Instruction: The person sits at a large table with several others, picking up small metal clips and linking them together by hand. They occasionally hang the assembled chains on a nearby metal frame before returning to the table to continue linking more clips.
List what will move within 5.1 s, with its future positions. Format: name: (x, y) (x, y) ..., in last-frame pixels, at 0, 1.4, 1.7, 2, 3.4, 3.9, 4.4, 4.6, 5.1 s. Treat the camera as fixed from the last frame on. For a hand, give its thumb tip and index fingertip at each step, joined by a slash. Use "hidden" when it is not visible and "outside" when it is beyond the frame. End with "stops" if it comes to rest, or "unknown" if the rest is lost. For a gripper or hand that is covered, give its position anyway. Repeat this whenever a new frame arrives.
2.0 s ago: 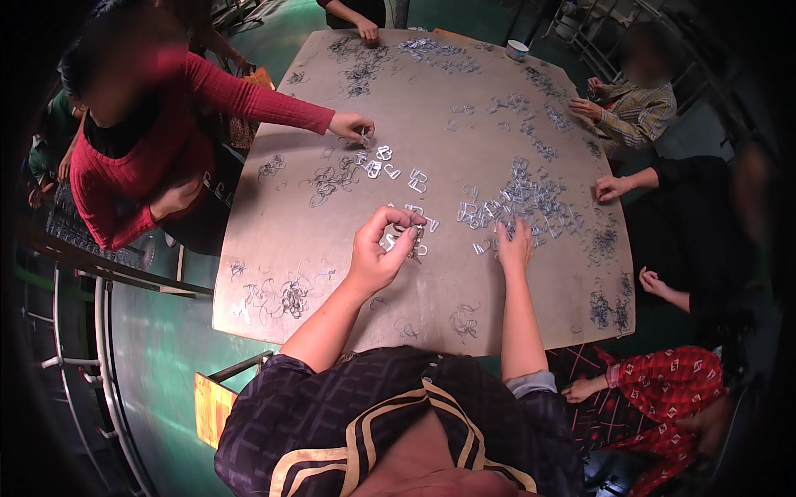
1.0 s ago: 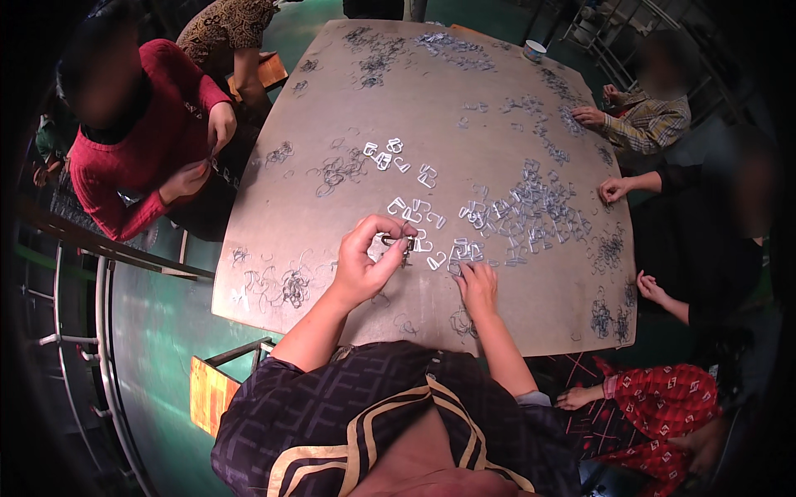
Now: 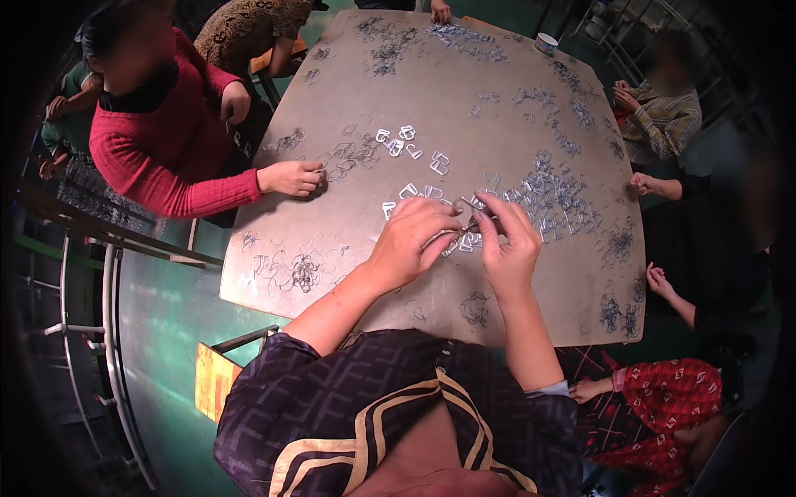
chain of linked metal clips and wire hooks: (466, 232) (463, 228) (444, 213) (437, 212) (526, 272) (495, 289) (503, 335) (508, 386) (495, 413)
silver metal clip: hidden hidden (506, 257) (496, 243) (548, 242) hidden hidden hidden hidden
left hand: (450, 237)/(451, 228) (460, 213)/(453, 205) (443, 202)/(435, 196) (436, 201)/(431, 195) (377, 281)/(376, 277) (488, 281)/(483, 272) (505, 319)/(504, 310) (508, 375)/(507, 371) (491, 418)/(487, 414)
right hand: (483, 213)/(482, 194) (476, 224)/(488, 188) (505, 224)/(515, 205) (486, 250)/(495, 238) (551, 245)/(565, 211) (513, 271)/(530, 233) (518, 308)/(540, 274) (561, 260)/(568, 240) (530, 270)/(534, 257)

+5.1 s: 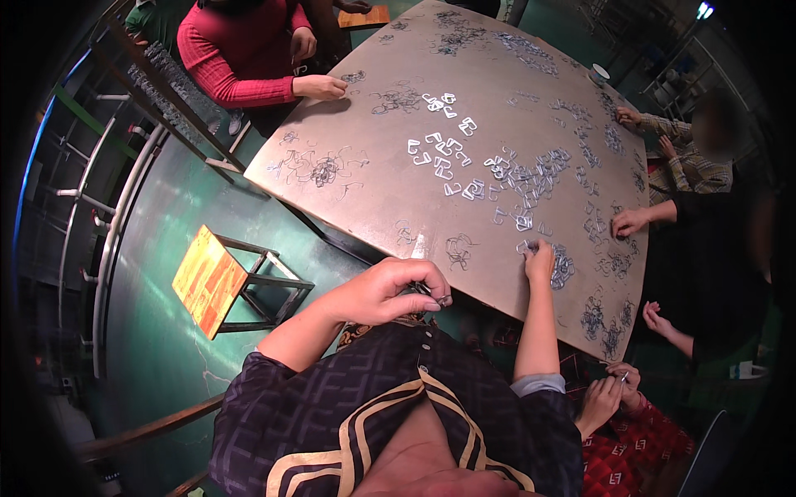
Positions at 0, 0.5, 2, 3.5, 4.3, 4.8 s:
chain of linked metal clips and wire hooks: (440, 302) (428, 311) (423, 302) (426, 293) (421, 292) (422, 286)
silver metal clip: (526, 247) (527, 248) (432, 299) hidden hidden hidden
left hand: (435, 307)/(432, 301) (434, 321)/(433, 314) (421, 308)/(417, 299) (292, 187)/(287, 187) (344, 160)/(342, 149) (309, 161)/(308, 161)
right hand: (524, 252)/(532, 242) (526, 250)/(535, 244) (437, 304)/(441, 300) (436, 299)/(440, 294) stops

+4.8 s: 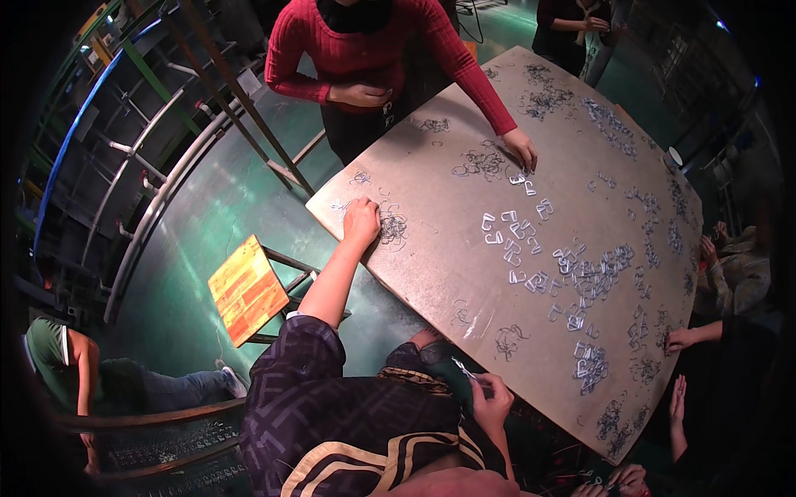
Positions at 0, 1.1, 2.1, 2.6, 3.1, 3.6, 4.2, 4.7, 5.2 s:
chain of linked metal clips and wire hooks: (464, 369) (468, 377) (486, 394) (490, 400) (496, 414) (483, 421) (501, 399) stops
silver metal clip: hidden hidden hidden hidden hidden (580, 356) (528, 380) (521, 389) (508, 387)
thin dark wire hook: hidden (422, 233) (485, 390) hidden hidden hidden hidden hidden hidden
left hand: (375, 208)/(374, 207) (422, 239)/(421, 234) (478, 395)/(480, 389) (487, 395)/(490, 390) (494, 411)/(494, 409) (483, 418)/(486, 415) (502, 404)/(507, 400) (510, 402)/(511, 396) (497, 401)/(493, 395)
right hand: (475, 382)/(479, 378) (474, 389)/(481, 386) (484, 399)/(498, 389) (492, 404)/(509, 396) (538, 406)/(550, 402) (565, 359)/(569, 356) (532, 387)/(539, 378) (523, 398)/(530, 393) (508, 401)/(518, 394)

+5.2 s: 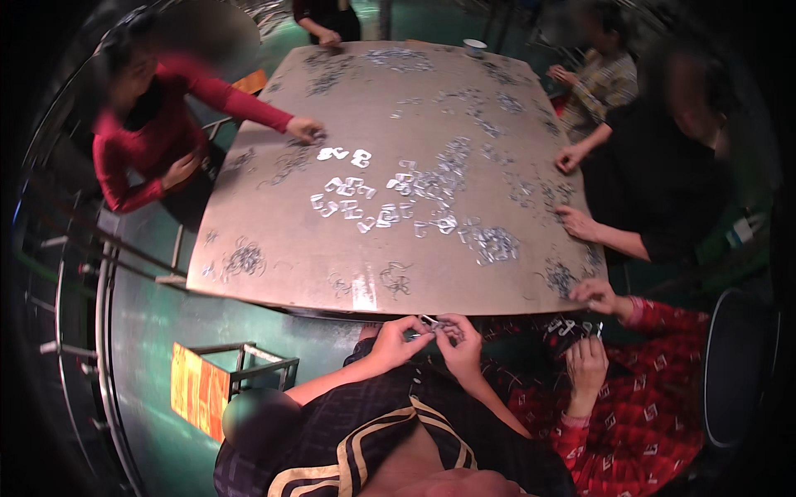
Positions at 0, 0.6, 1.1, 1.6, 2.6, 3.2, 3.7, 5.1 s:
chain of linked metal clips and wire hooks: (429, 328) (430, 322) (460, 327) (458, 360) (438, 327) (434, 325) stops
left hand: (431, 337)/(424, 335) (424, 332)/(420, 331) (449, 336)/(446, 334) (453, 363)/(450, 358) (411, 229)/(410, 216) (412, 194)/(412, 188) (400, 209)/(397, 206) (282, 205)/(284, 202)
right hand: (438, 331)/(441, 318) (435, 330)/(444, 317) (461, 339)/(474, 327) (465, 365)/(478, 355) (450, 334)/(457, 323) (442, 332)/(449, 318) stops

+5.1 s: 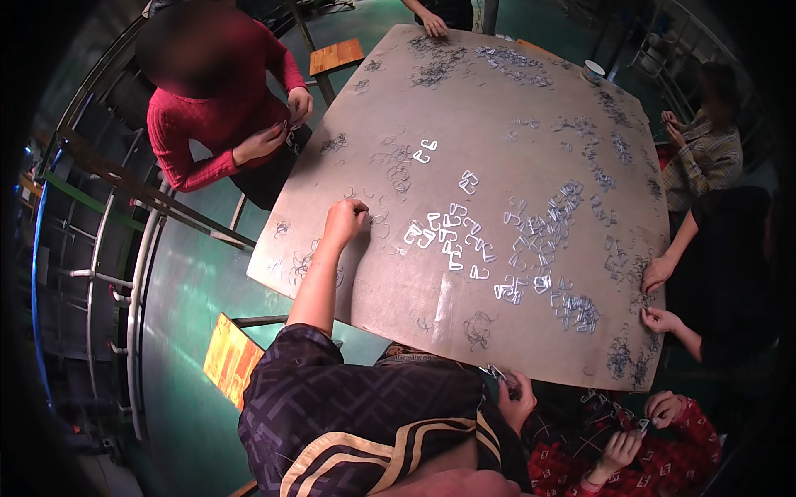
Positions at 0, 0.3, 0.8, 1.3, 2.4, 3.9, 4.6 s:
silver metal clip: hidden hidden hidden hidden hidden (578, 317) (504, 357)
thin dark wire hook: hidden hidden hidden (379, 224) (498, 369) hidden hidden
left hand: (365, 214)/(367, 210) (388, 254)/(386, 256) (369, 252)/(362, 247) (374, 233)/(373, 233) (489, 378)/(490, 370) (490, 387)/(494, 382) (491, 375)/(491, 369)
right hand: (503, 382)/(512, 372) (503, 383)/(511, 374) (499, 386)/(505, 376) (501, 383)/(508, 372) (498, 378)/(511, 366) (573, 321)/(578, 320) (507, 368)/(506, 366)

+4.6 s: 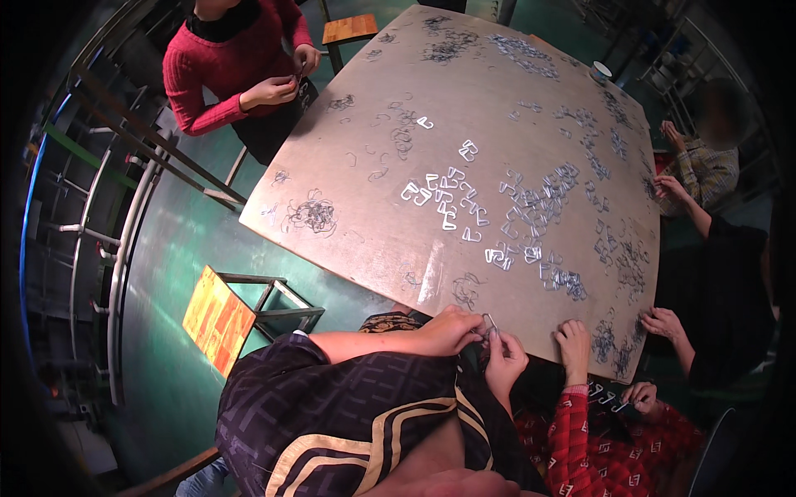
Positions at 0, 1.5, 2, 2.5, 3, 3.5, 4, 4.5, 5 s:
chain of linked metal clips and wire hooks: (481, 335) (461, 338) (467, 327) (467, 328) (461, 340) (462, 352) (447, 359) (458, 343) (472, 343)
silver metal clip: hidden hidden hidden hidden hidden hidden (511, 249) (487, 304) (478, 332)
thin dark wire hook: hidden hidden hidden (458, 312) (458, 335) hidden hidden hidden hidden
left hand: (476, 338)/(476, 332) (389, 215)/(387, 217) (448, 274)/(447, 266) (454, 331)/(451, 325) (453, 346)/(449, 339) (465, 358)/(458, 352) (455, 367)/(452, 361) (466, 351)/(461, 344) (471, 350)/(468, 343)
right hand: (493, 333)/(492, 331) (477, 344)/(478, 340) (477, 329)/(480, 325) (465, 333)/(467, 328) (464, 344)/(467, 337) (490, 339)/(492, 333) (505, 262)/(504, 249) (495, 310)/(495, 299) (487, 340)/(487, 329)

